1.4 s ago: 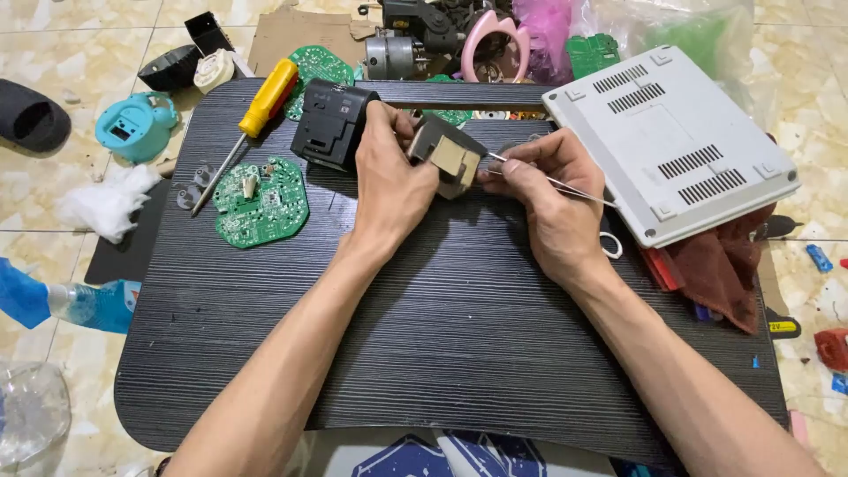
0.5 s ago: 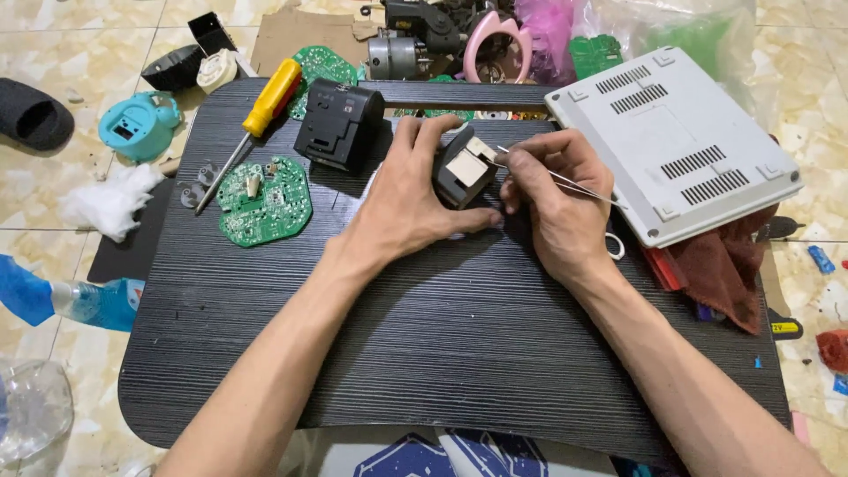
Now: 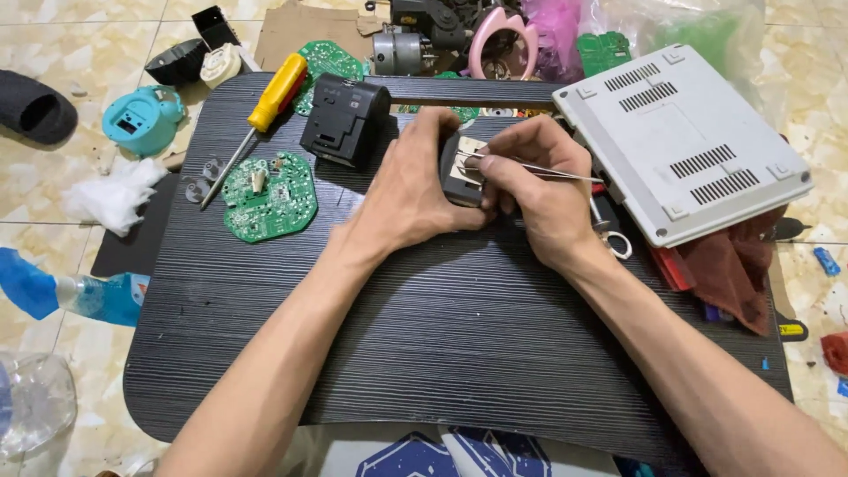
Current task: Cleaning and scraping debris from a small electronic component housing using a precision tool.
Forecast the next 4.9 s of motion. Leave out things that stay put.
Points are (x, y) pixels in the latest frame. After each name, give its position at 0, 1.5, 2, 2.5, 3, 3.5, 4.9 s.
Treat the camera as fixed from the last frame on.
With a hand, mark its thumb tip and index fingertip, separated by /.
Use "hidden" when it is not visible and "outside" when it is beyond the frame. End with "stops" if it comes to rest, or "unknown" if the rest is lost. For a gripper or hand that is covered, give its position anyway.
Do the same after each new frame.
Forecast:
small black and beige component housing: (464, 170) (458, 166) (444, 152) stops
metal tweezers: (533, 168) (544, 163) (547, 176) (554, 175) (553, 184) (493, 210) (493, 210)
dirty gray wad of cloth: hidden hidden hidden hidden hidden (546, 145) (478, 122)
left hand: (485, 220)/(454, 126) (469, 215)/(467, 95) (444, 199)/(456, 101) (427, 185)/(437, 122) (422, 161)/(433, 119) (431, 153)/(430, 117) (422, 156)/(435, 122)
right hand: (485, 161)/(497, 145) (487, 161)/(504, 149) (492, 177)/(510, 174) (501, 174)/(515, 172) (512, 164)/(519, 155) (506, 179)/(481, 178) (484, 125)/(478, 117)

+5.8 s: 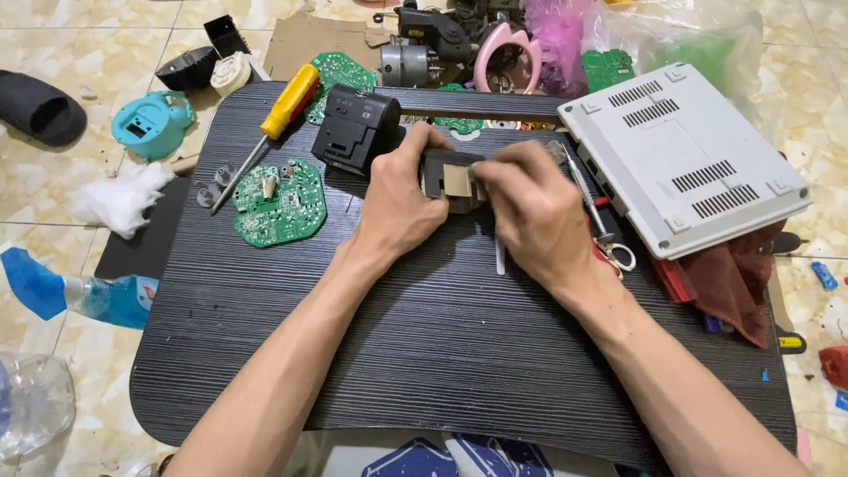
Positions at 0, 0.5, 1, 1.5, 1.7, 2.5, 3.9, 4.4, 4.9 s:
small black and beige component housing: (453, 179) (457, 178) (474, 178) (474, 184) (486, 195) (471, 196) stops
dirty gray wad of cloth: (477, 176) (541, 162) stops
left hand: (435, 191)/(451, 152) (430, 187)/(449, 151) (450, 193)/(455, 143) (437, 182)/(481, 145) (473, 199)/(501, 168) (543, 158)/(557, 144) (608, 229)/(602, 225) (605, 225)/(587, 200) (609, 225)/(580, 199)
right hand: (493, 168)/(473, 169) (554, 147)/(534, 138) (523, 128)/(513, 116) (523, 206)/(515, 194) (527, 217)/(518, 203) (513, 236)/(515, 241) (558, 273)/(562, 279) stops

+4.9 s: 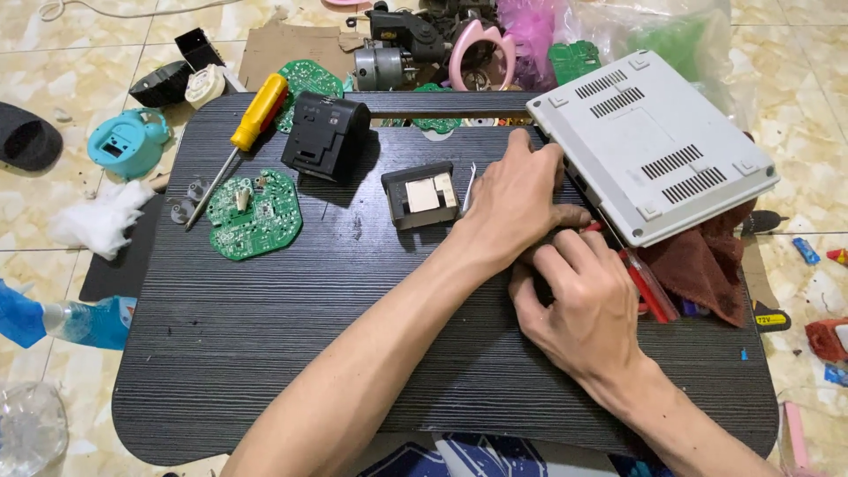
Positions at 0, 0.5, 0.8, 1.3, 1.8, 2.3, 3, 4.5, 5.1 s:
small black and beige component housing: (420, 196) (420, 196) (420, 196) (420, 196) (420, 196) (418, 214) (415, 230) (433, 239) (433, 239)
small scrap of sandpaper: hidden hidden hidden (558, 211) (550, 194) (488, 145) (436, 162) (449, 146) (452, 140)
left hand: (580, 215)/(551, 191) (565, 210)/(549, 195) (554, 208)/(551, 192) (552, 212)/(550, 197) (549, 204)/(550, 179) (487, 143)/(484, 137) (422, 140)/(421, 141) (429, 140)/(432, 118) (432, 144)/(433, 128)
right hand: (528, 269)/(533, 272) (539, 262)/(542, 261) (525, 260)/(526, 255) (532, 248)/(541, 257) (540, 239)/(544, 237) (532, 223)/(524, 198) (439, 250)/(440, 179) (443, 169)/(451, 148) (470, 147)/(473, 126)

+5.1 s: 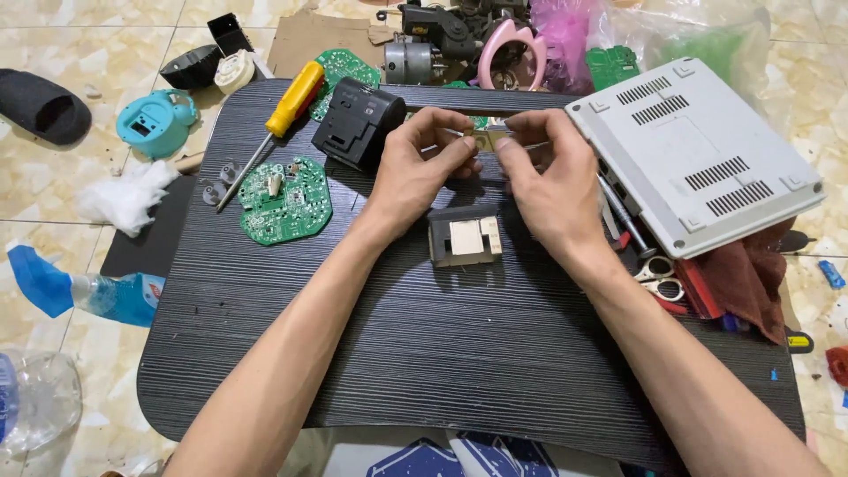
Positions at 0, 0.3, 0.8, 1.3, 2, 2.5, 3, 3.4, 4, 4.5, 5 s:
small scrap of sandpaper: (489, 138) (489, 143) (489, 148) (489, 151) (488, 154) (487, 154) (491, 154) (490, 154) (492, 155) (489, 150) (486, 149)
left hand: (468, 141)/(469, 125) (479, 151)/(480, 130) (478, 154)/(482, 136) (478, 155)/(481, 137) (478, 158)/(483, 136) (480, 146)/(483, 141) (478, 145)/(484, 138) (476, 149)/(484, 137) (483, 161)/(485, 147) (480, 152)/(480, 144) (478, 151)/(480, 145)
right hand: (507, 145)/(511, 125) (497, 151)/(503, 133) (497, 152)/(502, 135) (495, 157)/(500, 139) (498, 157)/(500, 140) (498, 160)/(498, 143) (504, 150)/(500, 139) (505, 157)/(500, 140) (503, 160)/(499, 142) (495, 157)/(494, 139) (497, 150)/(499, 146)

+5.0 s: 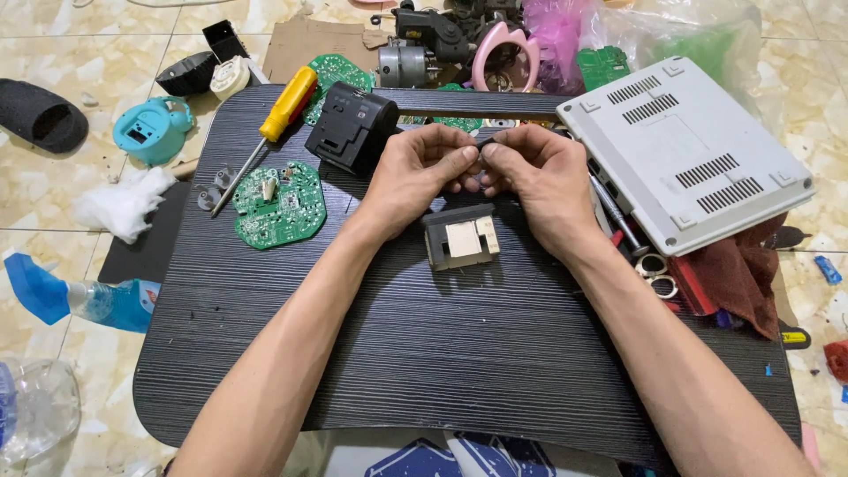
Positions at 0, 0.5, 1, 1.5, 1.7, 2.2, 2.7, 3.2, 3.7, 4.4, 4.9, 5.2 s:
small black and beige component housing: (461, 237) (461, 237) (461, 237) (461, 237) (461, 237) (461, 237) (461, 237) (477, 226) (455, 172) (455, 149) (447, 157) (455, 171)
small scrap of sandpaper: (480, 148) (486, 157) (481, 160) (482, 144) (486, 150) (483, 143) (478, 152) (488, 147) (473, 160) (484, 165) (538, 137) (481, 162)
left hand: (471, 151)/(474, 145) (483, 170)/(480, 158) (478, 170)/(480, 164) (471, 151)/(475, 149) (475, 159)/(473, 148) (464, 141)/(464, 129) (472, 149)/(472, 138) (484, 258)/(475, 199) (482, 201)/(455, 151) (476, 174)/(452, 124) (465, 184)/(450, 126) (488, 199)/(476, 129)
right hand: (491, 150)/(493, 145) (497, 151)/(491, 157) (489, 160)/(489, 162) (500, 137)/(494, 134) (497, 146)/(495, 139) (491, 157)/(495, 137) (485, 154)/(489, 148) (501, 155)/(490, 143) (485, 170)/(475, 160) (494, 170)/(485, 166) (556, 135)/(542, 132) (486, 161)/(482, 151)

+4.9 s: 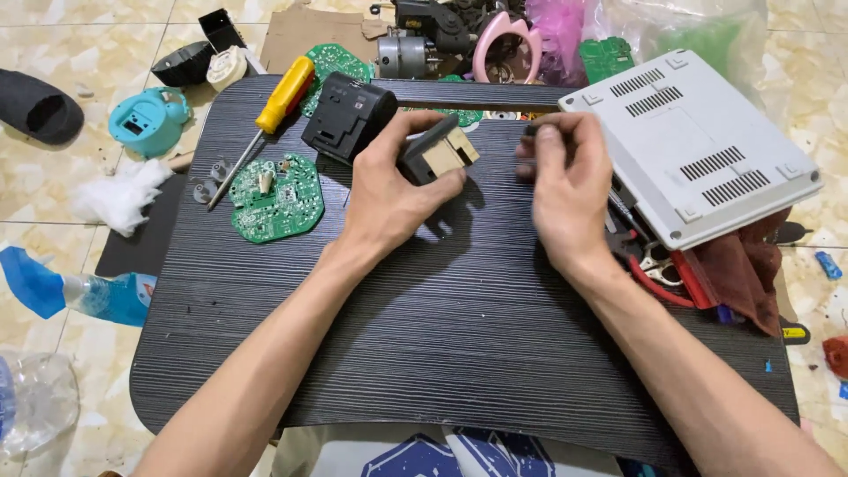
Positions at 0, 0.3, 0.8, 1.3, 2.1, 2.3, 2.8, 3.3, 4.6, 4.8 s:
small black and beige component housing: (439, 151) (448, 164) (440, 128) (441, 159) (449, 176) stops
small scrap of sandpaper: (533, 130) (475, 156) (483, 170) (505, 125) (469, 159) stops
left hand: (459, 178)/(443, 120) (482, 194)/(470, 123) (457, 155)/(449, 87) (462, 182)/(444, 125) (464, 220)/(470, 133) (458, 224)/(471, 124) (453, 220)/(478, 125) (452, 223)/(476, 126) (445, 224)/(474, 129) (443, 223)/(475, 131)
right hand: (550, 127)/(537, 125) (480, 154)/(476, 145) (495, 172)/(490, 165) (517, 129)/(507, 124) (477, 161)/(472, 152) (475, 161)/(470, 152) (471, 166)/(463, 158) (476, 165)/(468, 157) stops

